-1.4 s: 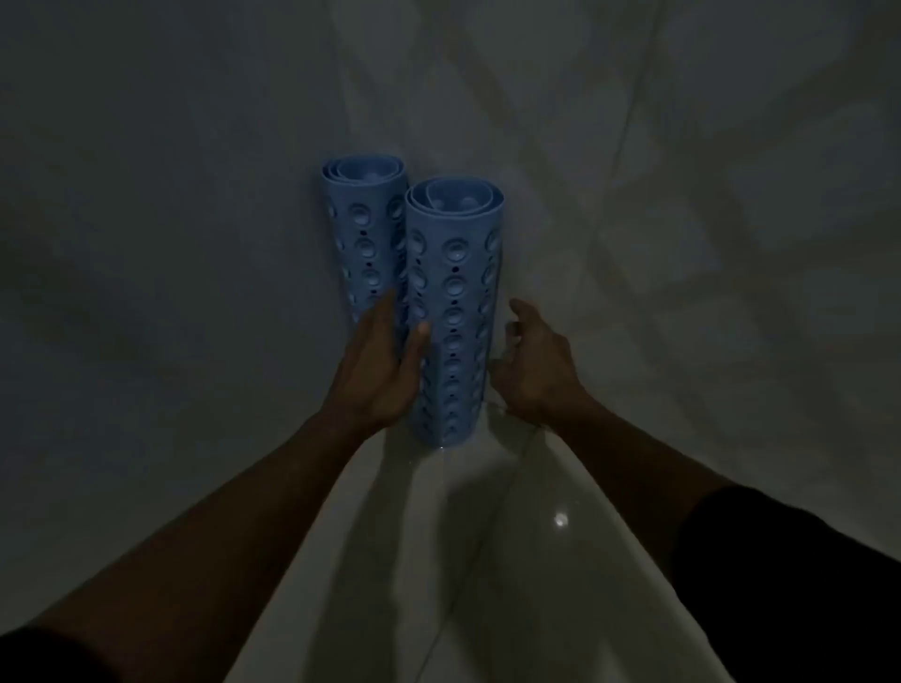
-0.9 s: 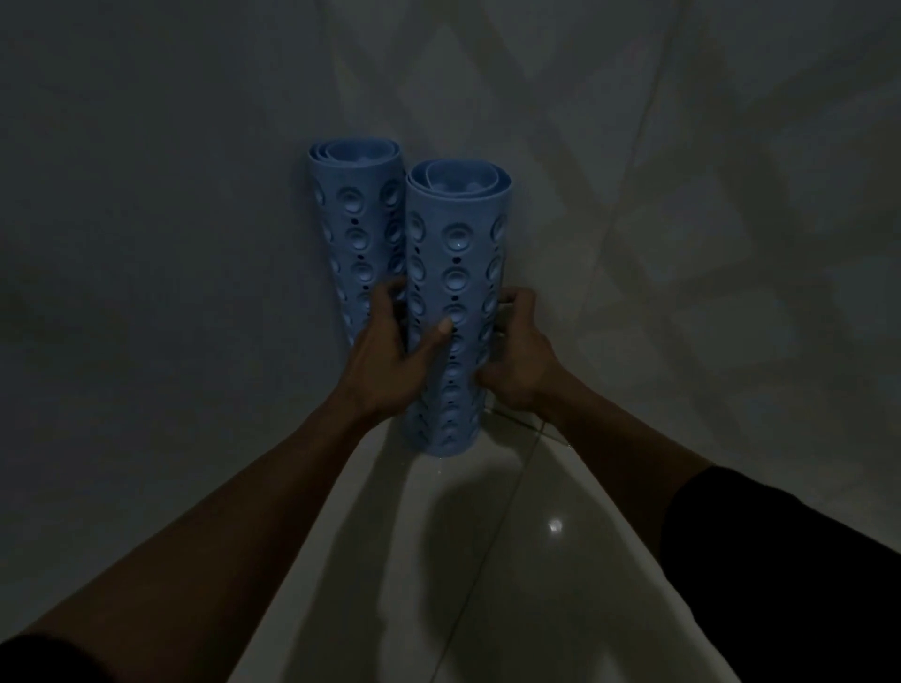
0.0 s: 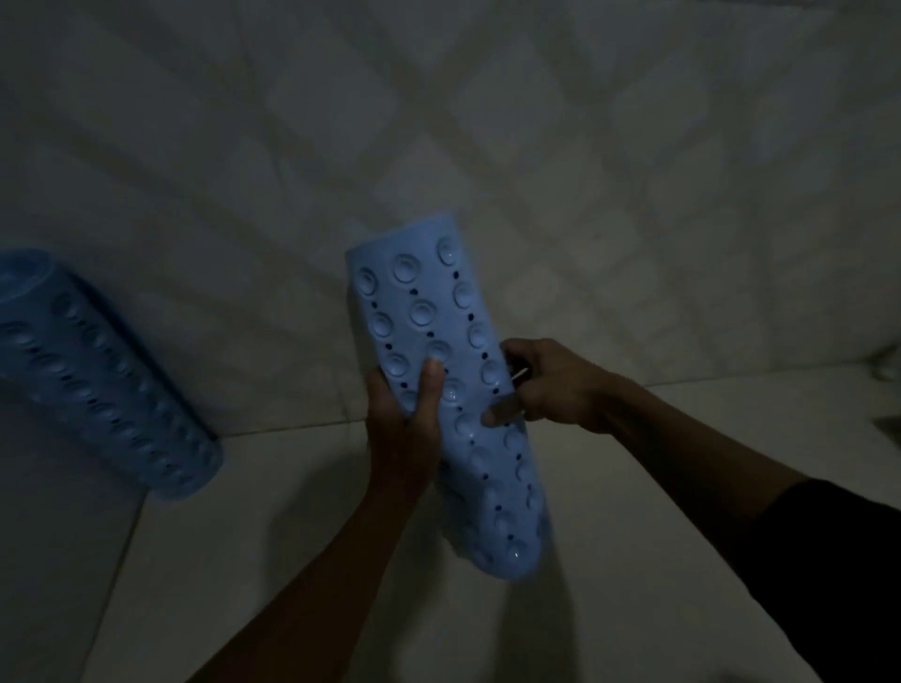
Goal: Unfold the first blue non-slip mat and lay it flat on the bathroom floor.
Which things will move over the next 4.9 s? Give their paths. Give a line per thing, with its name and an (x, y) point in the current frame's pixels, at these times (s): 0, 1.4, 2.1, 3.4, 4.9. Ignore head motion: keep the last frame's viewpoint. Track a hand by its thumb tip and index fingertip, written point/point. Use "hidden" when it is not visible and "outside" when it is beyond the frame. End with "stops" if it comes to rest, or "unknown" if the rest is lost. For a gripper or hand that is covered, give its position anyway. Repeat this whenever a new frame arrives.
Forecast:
blue non-slip bath mat: (448, 394) (855, 548) (793, 522) (759, 543) (709, 569)
left hand: (435, 364)/(415, 342) (815, 468)/(756, 472) (796, 489)/(750, 473) (756, 561)/(707, 551) (595, 615)/(554, 597)
right hand: (488, 423)/(483, 378) (878, 500)/(853, 474) (802, 483)/(794, 459) (724, 537)/(721, 497) (608, 584)/(612, 553)

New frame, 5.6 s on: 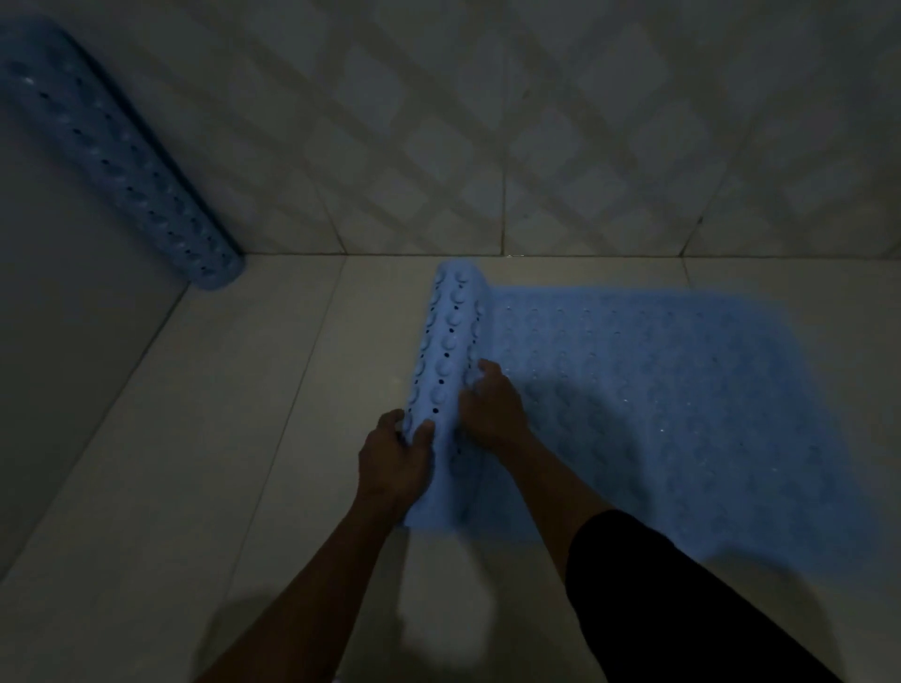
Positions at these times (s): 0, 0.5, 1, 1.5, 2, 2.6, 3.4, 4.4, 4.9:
blue non-slip bath mat: (633, 415) (585, 409) (559, 412) (553, 408) (537, 399) stops
left hand: (430, 419)/(406, 411) (392, 444)/(360, 409) (352, 424)/(349, 415) (346, 431)/(326, 398) (407, 340)/(397, 306) (409, 340)/(404, 307) (400, 342)/(394, 319) (413, 448)/(409, 408) (509, 481)/(496, 429)
right hand: (465, 386)/(477, 365) (404, 396)/(408, 369) (403, 421)/(389, 359) (407, 411)/(398, 369) (430, 341)/(445, 303) (428, 348)/(440, 310) (433, 352)/(447, 318) (443, 465)/(447, 419) (556, 491)/(564, 446)

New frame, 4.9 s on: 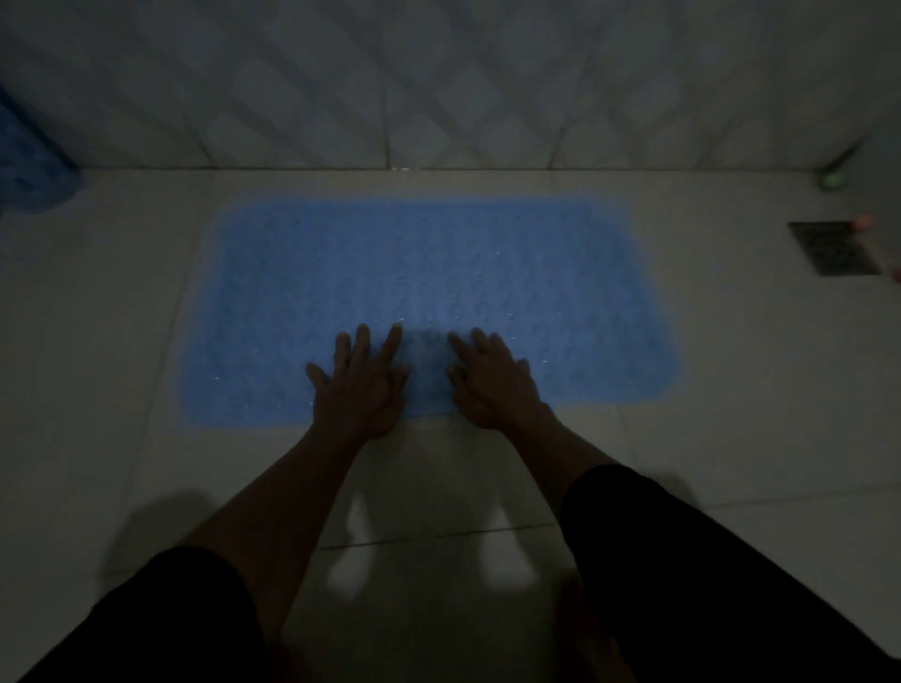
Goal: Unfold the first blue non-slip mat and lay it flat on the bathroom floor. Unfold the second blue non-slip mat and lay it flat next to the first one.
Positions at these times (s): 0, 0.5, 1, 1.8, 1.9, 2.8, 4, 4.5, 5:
left hand: (407, 362)/(392, 320) (527, 334)/(512, 294) (523, 327)/(518, 291) (518, 255)/(505, 224) (521, 243)/(506, 208) (520, 244)/(497, 207) (412, 296)/(405, 256) (165, 85)/(152, 44) outside
right hand: (449, 365)/(455, 330) (569, 317)/(596, 287) (553, 326)/(573, 292) (550, 251)/(570, 227) (548, 236)/(566, 210) (546, 238)/(569, 211) (455, 263)/(468, 241) (225, 74)/(248, 37) outside

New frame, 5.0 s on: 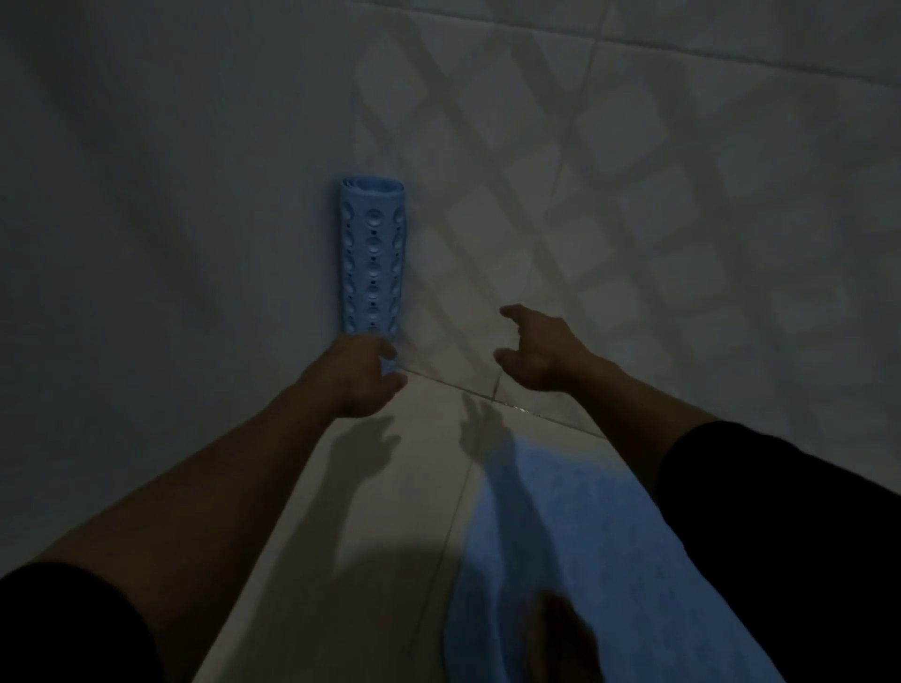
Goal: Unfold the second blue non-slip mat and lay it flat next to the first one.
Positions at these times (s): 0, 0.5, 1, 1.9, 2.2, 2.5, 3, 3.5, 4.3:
blue non-slip bath mat: (372, 270) (382, 259) (389, 257) (524, 248) (630, 286) (818, 344) outside outside outside
left hand: (405, 378)/(387, 354) (376, 292)/(342, 253) (390, 274)/(368, 244) (526, 243)/(513, 214) (626, 252)/(609, 229) (812, 290)/(785, 279) outside outside outside
right hand: (494, 347)/(507, 305) (398, 276)/(428, 241) (385, 268)/(403, 252) (542, 258)/(542, 217) (622, 289)/(629, 258) (810, 364)/(788, 361) outside outside outside

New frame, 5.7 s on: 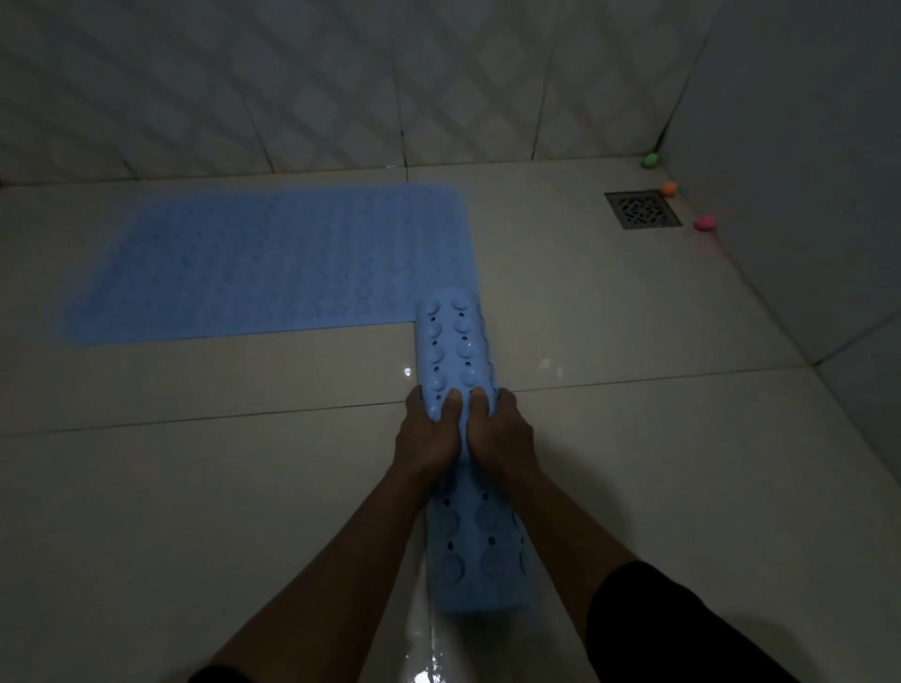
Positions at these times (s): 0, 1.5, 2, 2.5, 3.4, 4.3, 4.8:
blue non-slip bath mat: (465, 437) (418, 447) (380, 455) (381, 453) (347, 450) (318, 448) (288, 444)
left hand: (462, 386)/(438, 380) (356, 412)/(346, 413) (308, 404)/(288, 408) (258, 405)/(251, 398) (140, 399)/(146, 422) (85, 446)/(73, 442) (27, 450)/(15, 431)
right hand: (476, 386)/(480, 394) (393, 414)/(416, 387) (358, 398)/(367, 389) (315, 417)/(328, 399) (191, 415)/(240, 389) (120, 433)/(132, 396) (76, 445)/(65, 402)

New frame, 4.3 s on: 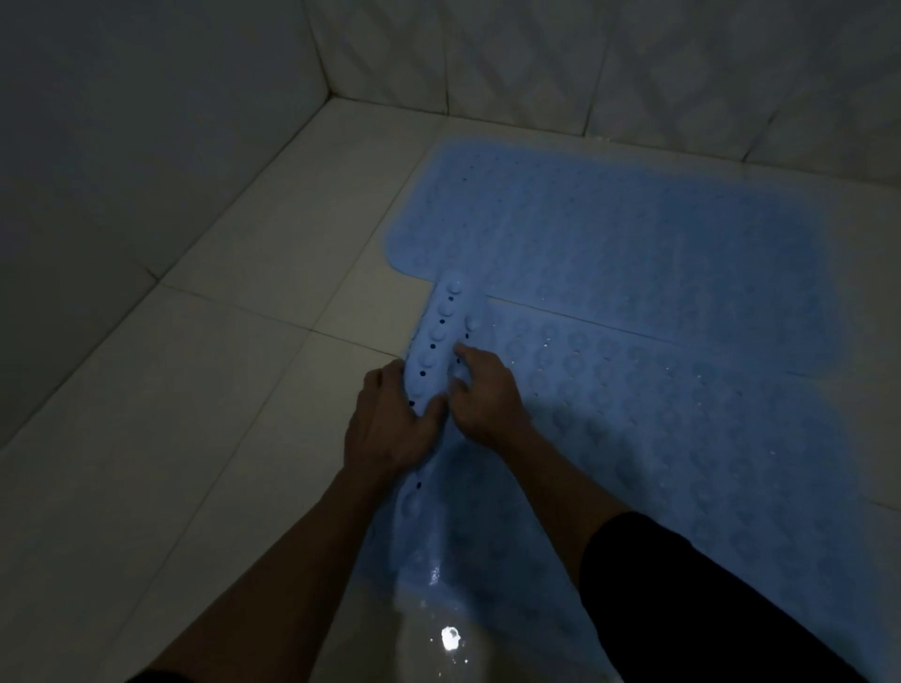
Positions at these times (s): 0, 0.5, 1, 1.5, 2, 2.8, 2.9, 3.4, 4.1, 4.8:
blue non-slip bath mat: (619, 472) (582, 452) (550, 438) (530, 443) stops
left hand: (440, 391)/(414, 377) (383, 372)/(368, 347) (394, 358)/(382, 319) (402, 355)/(396, 318) (401, 332)/(395, 293) (403, 330)/(394, 291) (402, 329)/(395, 291) (382, 430)/(368, 386) (384, 446)/(368, 401) (670, 564)/(655, 490)
right hand: (455, 385)/(463, 349) (412, 379)/(407, 333) (417, 359)/(427, 321) (428, 349)/(448, 312) (420, 326)/(444, 286) (419, 328)/(443, 289) (419, 327)/(442, 288) (409, 447)/(426, 395) (411, 466)/(427, 416) (738, 569)/(776, 525)

